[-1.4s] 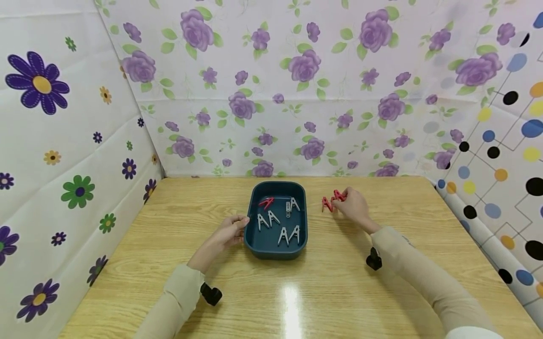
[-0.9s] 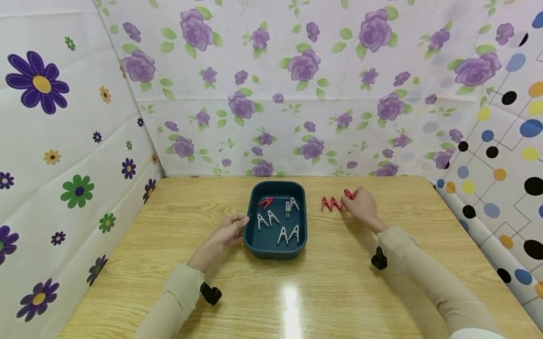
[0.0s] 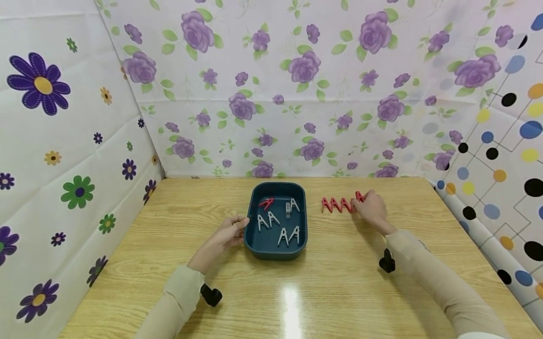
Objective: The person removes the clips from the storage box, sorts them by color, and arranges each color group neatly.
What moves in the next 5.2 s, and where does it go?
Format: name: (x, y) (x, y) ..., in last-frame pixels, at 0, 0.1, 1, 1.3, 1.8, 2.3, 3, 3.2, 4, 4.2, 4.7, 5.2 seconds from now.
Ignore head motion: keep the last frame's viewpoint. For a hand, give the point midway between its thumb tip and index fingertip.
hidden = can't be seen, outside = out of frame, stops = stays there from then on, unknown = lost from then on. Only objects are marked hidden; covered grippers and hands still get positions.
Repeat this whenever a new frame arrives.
right hand: (353, 200) (354, 200) (357, 205) (358, 205) (353, 195) (338, 192) (323, 189) (317, 189) (294, 186) (289, 186) (281, 188) (274, 190)

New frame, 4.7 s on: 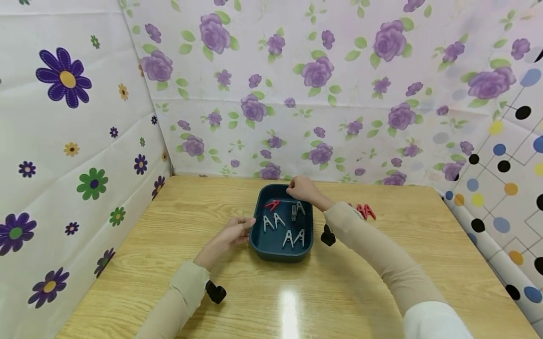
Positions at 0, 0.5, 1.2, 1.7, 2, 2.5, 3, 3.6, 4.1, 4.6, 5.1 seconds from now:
red clip: (273, 204) (273, 204) (273, 204) (270, 205) (273, 204) (274, 203) (275, 202) (274, 196) (279, 190) (286, 183) (292, 184)
right hand: (288, 190) (281, 192) (268, 197) (264, 207) (269, 211) (273, 211) (276, 208) (275, 201) (281, 195) (285, 188) (290, 189)

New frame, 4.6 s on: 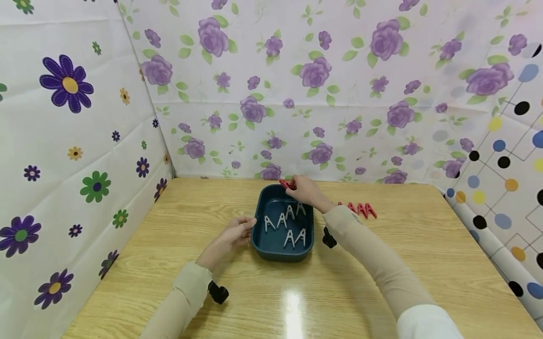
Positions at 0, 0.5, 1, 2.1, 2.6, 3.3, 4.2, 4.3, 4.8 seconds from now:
red clip: (286, 184) (292, 184) (295, 187) (306, 187) (315, 188) (323, 192) (334, 195) (335, 196) (341, 195)
right hand: (285, 188) (291, 189) (294, 191) (306, 191) (313, 192) (321, 195) (331, 200) (333, 201) (337, 200)

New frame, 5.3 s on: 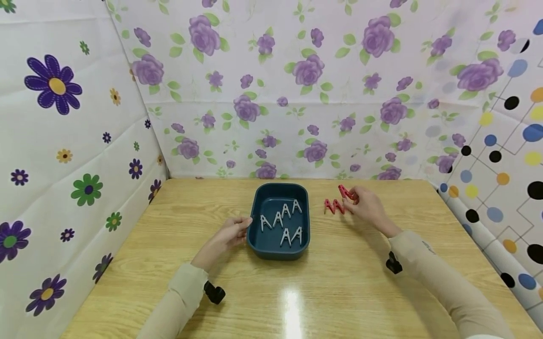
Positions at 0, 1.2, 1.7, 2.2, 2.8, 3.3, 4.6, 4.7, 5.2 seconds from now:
red clip: (344, 193) (359, 199) (364, 199) (371, 198) (375, 201) (377, 205) stops
right hand: (341, 197) (354, 203) (359, 204) (365, 203) (369, 207) (372, 211) (374, 206) (374, 205) (366, 198)

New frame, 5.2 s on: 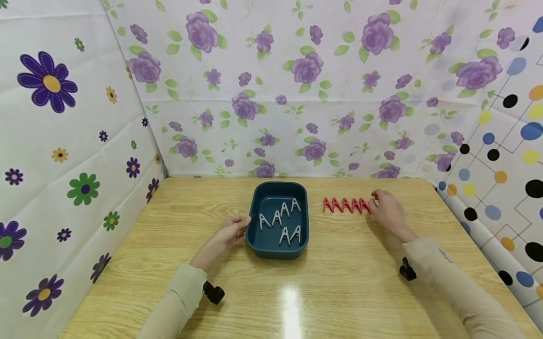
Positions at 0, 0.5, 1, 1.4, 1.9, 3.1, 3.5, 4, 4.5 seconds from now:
white clip: (296, 233) (296, 233) (296, 233) (296, 233) (296, 233) hidden hidden (285, 225) (282, 223)
right hand: (365, 196) (349, 193) (336, 195) (321, 200) (304, 206) (287, 232) (288, 234) (285, 229) (286, 224)

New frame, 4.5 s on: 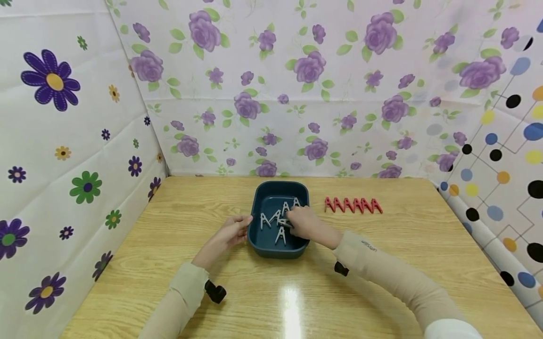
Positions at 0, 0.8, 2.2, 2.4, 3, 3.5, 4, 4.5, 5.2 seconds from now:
white clip: (283, 222) (284, 209) (303, 199) (306, 199) (315, 201) (321, 204) (326, 208) (329, 213) (331, 217)
right hand: (288, 223) (284, 209) (301, 203) (303, 203) (310, 205) (317, 209) (321, 212) (324, 217) (326, 223)

